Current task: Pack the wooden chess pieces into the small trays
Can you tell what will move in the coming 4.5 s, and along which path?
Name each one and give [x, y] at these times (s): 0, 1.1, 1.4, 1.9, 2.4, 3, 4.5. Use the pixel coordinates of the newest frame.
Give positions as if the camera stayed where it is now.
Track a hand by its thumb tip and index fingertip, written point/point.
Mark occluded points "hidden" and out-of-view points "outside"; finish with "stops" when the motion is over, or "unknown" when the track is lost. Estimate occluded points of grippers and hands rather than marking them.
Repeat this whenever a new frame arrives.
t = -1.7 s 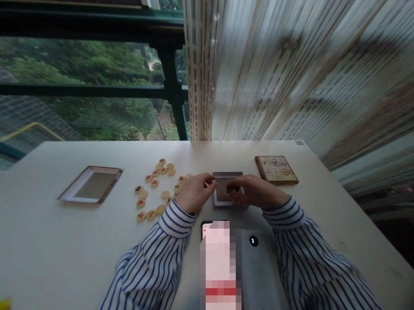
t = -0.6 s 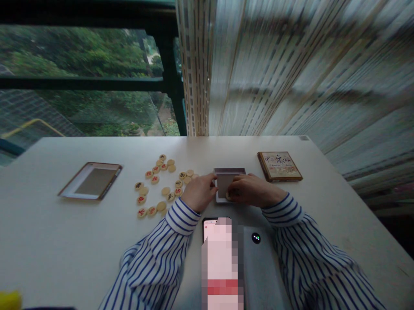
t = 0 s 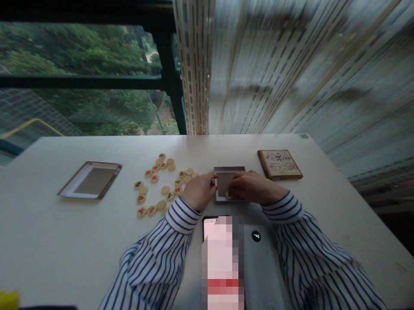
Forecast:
left hand: [217, 186]/[220, 178] [217, 187]/[219, 179] [217, 186]/[219, 178] [215, 185]/[218, 178] [216, 187]/[219, 179] [208, 176]/[210, 170] [174, 189]/[175, 184]
right hand: [233, 191]/[232, 193] [233, 193]/[230, 196] [235, 191]/[230, 191] [251, 180]/[246, 180] [251, 183]/[244, 184] [246, 178]/[243, 178] [201, 185]/[204, 183]

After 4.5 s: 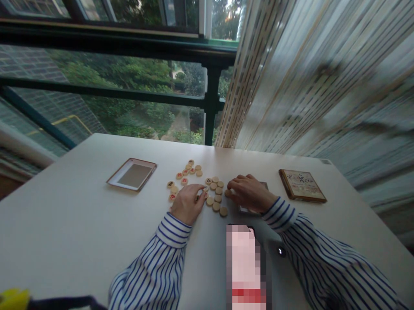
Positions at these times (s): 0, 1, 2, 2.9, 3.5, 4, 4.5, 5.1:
round wooden chess piece, black character: [228, 193] [225, 187] [223, 191] [234, 195] [241, 196] [246, 196] [244, 196] [246, 202]
left hand: [204, 193]/[205, 188] [210, 194]/[212, 188] [224, 197]/[225, 189] [235, 199]/[232, 192] [241, 194]/[238, 193] [243, 193]/[243, 192] [243, 193]/[242, 192] [240, 205]/[241, 197]
right hand: [228, 194]/[230, 192] [226, 191]/[224, 187] [226, 192]/[224, 191] [239, 197]/[234, 196] [245, 202]/[240, 196] [251, 202]/[246, 195] [248, 201]/[243, 194] [250, 204]/[246, 201]

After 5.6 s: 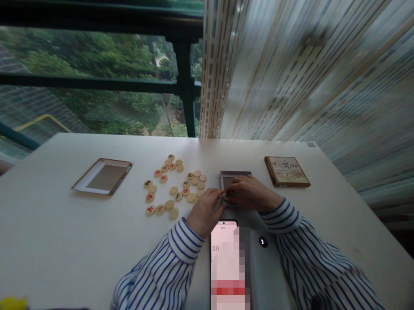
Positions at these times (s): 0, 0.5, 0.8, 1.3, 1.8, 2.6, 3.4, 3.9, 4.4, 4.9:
round wooden chess piece, red character: [206, 207] [206, 207] [206, 207] [206, 207] [206, 207] [206, 207] [204, 208] [198, 202] [192, 206] [179, 222]
left hand: [223, 206]/[227, 192] [222, 205]/[226, 193] [222, 204]/[226, 193] [222, 205]/[227, 193] [222, 204]/[228, 194] [191, 202]/[193, 192] [187, 206]/[191, 195] [197, 211]/[196, 198] [191, 212]/[191, 202] [178, 224]/[178, 215]
right hand: [229, 198]/[229, 196] [230, 200]/[229, 197] [230, 200]/[229, 199] [231, 200]/[229, 201] [231, 200]/[228, 200] [222, 201]/[222, 197] [204, 210]/[205, 207] [198, 204]/[197, 204] [196, 205]/[195, 208] [198, 205]/[197, 206]

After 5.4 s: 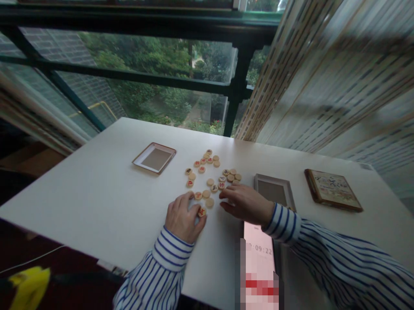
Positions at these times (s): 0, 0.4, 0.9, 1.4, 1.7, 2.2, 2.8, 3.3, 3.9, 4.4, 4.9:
round wooden chess piece, red character: [210, 183] [210, 183] [210, 183] [210, 183] [210, 183] [210, 183] [210, 183] [209, 180] [207, 174] [206, 177] [202, 179]
left hand: [202, 213]/[200, 208] [200, 212]/[197, 206] [200, 210]/[201, 195] [213, 207]/[213, 195] [215, 206]/[215, 196] [214, 208]/[214, 200] [211, 210]/[209, 205] [212, 212]/[209, 203] [200, 193]/[197, 183] [204, 186]/[202, 174] [205, 184]/[205, 175]
right hand: [222, 204]/[221, 200] [211, 207]/[213, 202] [211, 203]/[212, 202] [214, 198]/[214, 202] [214, 198]/[213, 203] [217, 198]/[217, 201] [215, 185]/[213, 181] [209, 184]/[210, 180] [206, 174]/[206, 177] [207, 174]/[204, 177] [204, 175]/[204, 179]

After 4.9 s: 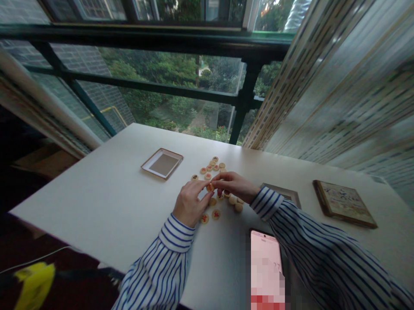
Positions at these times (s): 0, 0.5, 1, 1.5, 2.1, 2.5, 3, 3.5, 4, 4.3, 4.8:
round wooden chess piece, red character: [212, 201] [212, 201] [212, 201] [212, 201] [211, 201] [212, 194] [214, 186] [212, 189] [210, 194] stops
left hand: [212, 191]/[212, 183] [207, 187]/[206, 188] [211, 186]/[209, 188] [210, 187]/[211, 185] [200, 184]/[203, 179] [201, 187]/[207, 180] [215, 195]/[214, 182] [212, 193]/[213, 185] [210, 196]/[210, 191] [211, 194]/[209, 192] [212, 192]/[209, 193]
right hand: [211, 183]/[211, 187] [219, 189]/[218, 190] [220, 192]/[218, 191] [219, 202]/[215, 199] [215, 206]/[214, 203] [214, 196]/[214, 195] [216, 186]/[214, 187] [218, 187]/[217, 188] [220, 188]/[219, 189] stops

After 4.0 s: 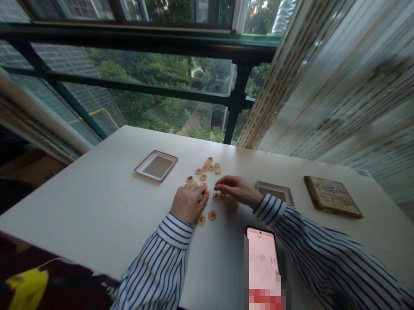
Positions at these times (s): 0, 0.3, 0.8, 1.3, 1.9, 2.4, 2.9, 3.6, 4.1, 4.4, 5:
round wooden chess piece, red character: [193, 183] [193, 183] [193, 183] [193, 183] [193, 183] [194, 184] [193, 178] [201, 175] [204, 172] [212, 173] [212, 177]
left hand: [206, 196]/[206, 191] [207, 195]/[205, 192] [208, 192]/[205, 193] [195, 188]/[193, 184] [197, 183]/[190, 182] [198, 183]/[191, 182] [197, 179]/[192, 179] [195, 174]/[199, 174] [195, 174]/[198, 175] [190, 173]/[191, 174] [191, 174]/[191, 174]
right hand: [215, 188]/[215, 189] [217, 188]/[215, 188] [218, 188]/[216, 189] [215, 187]/[214, 188] [212, 185]/[211, 188] [213, 184]/[212, 187] [213, 183]/[212, 185] [204, 182]/[200, 172] [205, 179]/[204, 173] [212, 177]/[212, 175] [211, 182]/[214, 183]

